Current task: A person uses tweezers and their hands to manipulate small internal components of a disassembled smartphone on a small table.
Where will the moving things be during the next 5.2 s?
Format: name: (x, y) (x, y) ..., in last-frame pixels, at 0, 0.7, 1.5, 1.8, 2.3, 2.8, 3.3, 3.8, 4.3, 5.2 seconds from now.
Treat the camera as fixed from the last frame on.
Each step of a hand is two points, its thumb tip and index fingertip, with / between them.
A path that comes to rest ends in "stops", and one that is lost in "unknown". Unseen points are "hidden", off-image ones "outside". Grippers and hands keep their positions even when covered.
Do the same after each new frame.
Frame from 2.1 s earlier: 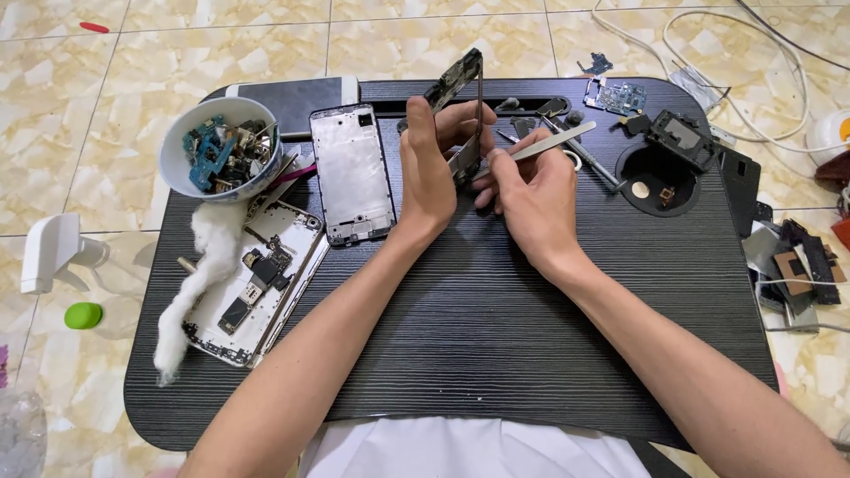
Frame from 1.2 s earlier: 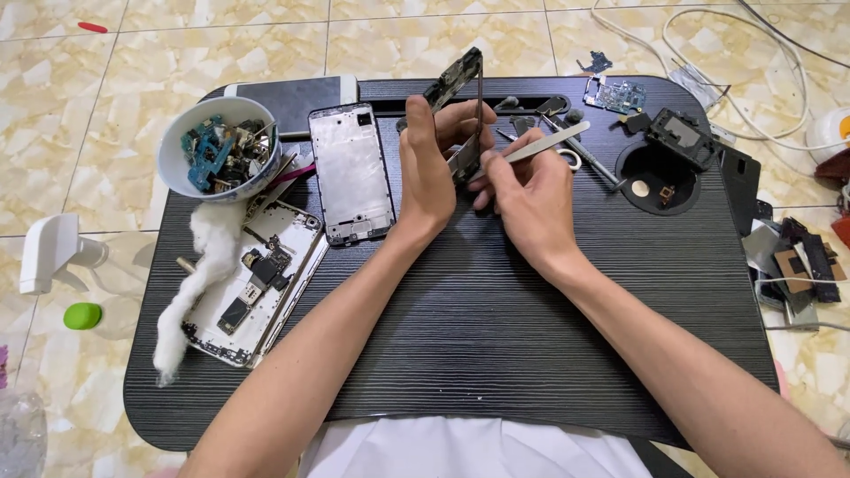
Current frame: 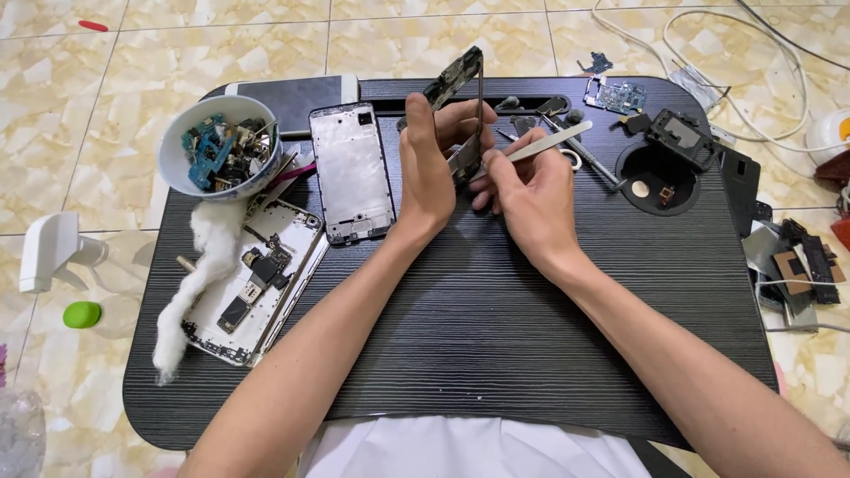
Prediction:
hollow smartphone midframe: (454, 113) (452, 112) (453, 114) (453, 116) (453, 114) (453, 115) (454, 113) (454, 113) (427, 117) (440, 111)
left hand: (413, 100)/(495, 118) (411, 100)/(495, 116) (412, 100)/(495, 118) (412, 103)/(495, 120) (411, 101)/(495, 119) (412, 102)/(493, 116) (411, 102)/(494, 118) (412, 102)/(496, 117) (368, 106)/(473, 104) (392, 105)/(485, 113)

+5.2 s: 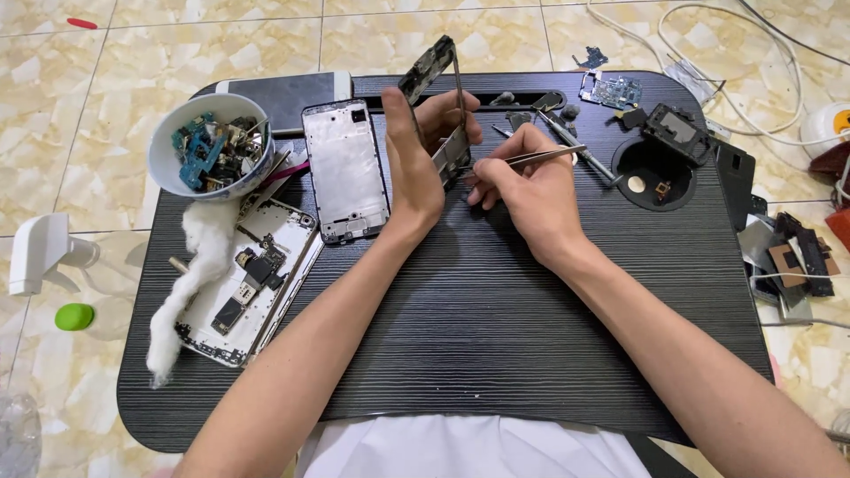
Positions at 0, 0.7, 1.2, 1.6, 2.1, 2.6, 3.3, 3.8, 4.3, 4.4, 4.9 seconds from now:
metal tweezers: (523, 158) (518, 169) (522, 166) (518, 170) (518, 171) (517, 173) (517, 175) (516, 182) (516, 184) (521, 179) (524, 179)
right hand: (482, 166)/(494, 166) (479, 173)/(495, 174) (483, 170)/(498, 173) (480, 173)/(486, 178) (479, 174)/(485, 180) (477, 175)/(485, 183) (478, 177)/(487, 183) (475, 181)/(485, 187) (477, 181)/(487, 189) (481, 177)/(493, 185) (484, 176)/(496, 185)

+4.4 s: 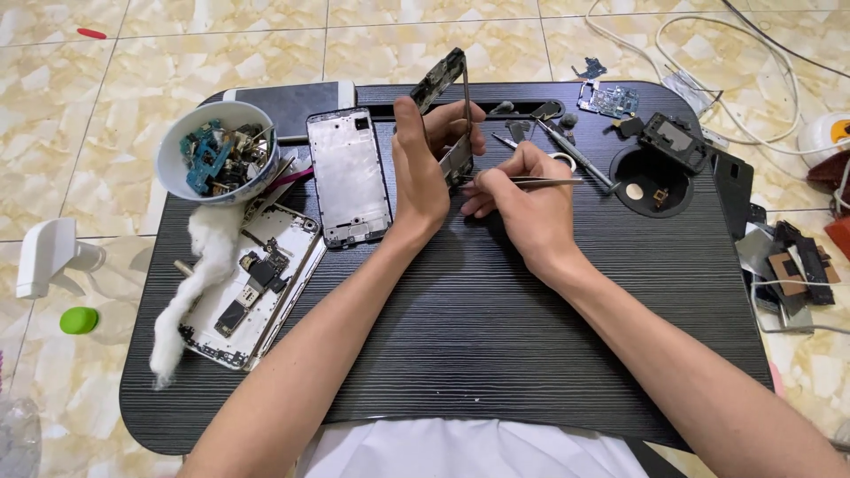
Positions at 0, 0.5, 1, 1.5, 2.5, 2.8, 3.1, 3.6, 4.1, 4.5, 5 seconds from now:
right hand: (482, 179)/(494, 187) (485, 179)/(497, 188) (485, 179)/(495, 186) (483, 181)/(492, 190) (481, 183)/(491, 191) (485, 181)/(494, 190) (484, 178)/(493, 171) (486, 176)/(498, 170) (480, 181)/(492, 180) (476, 187)/(486, 188) (482, 181)/(493, 186)

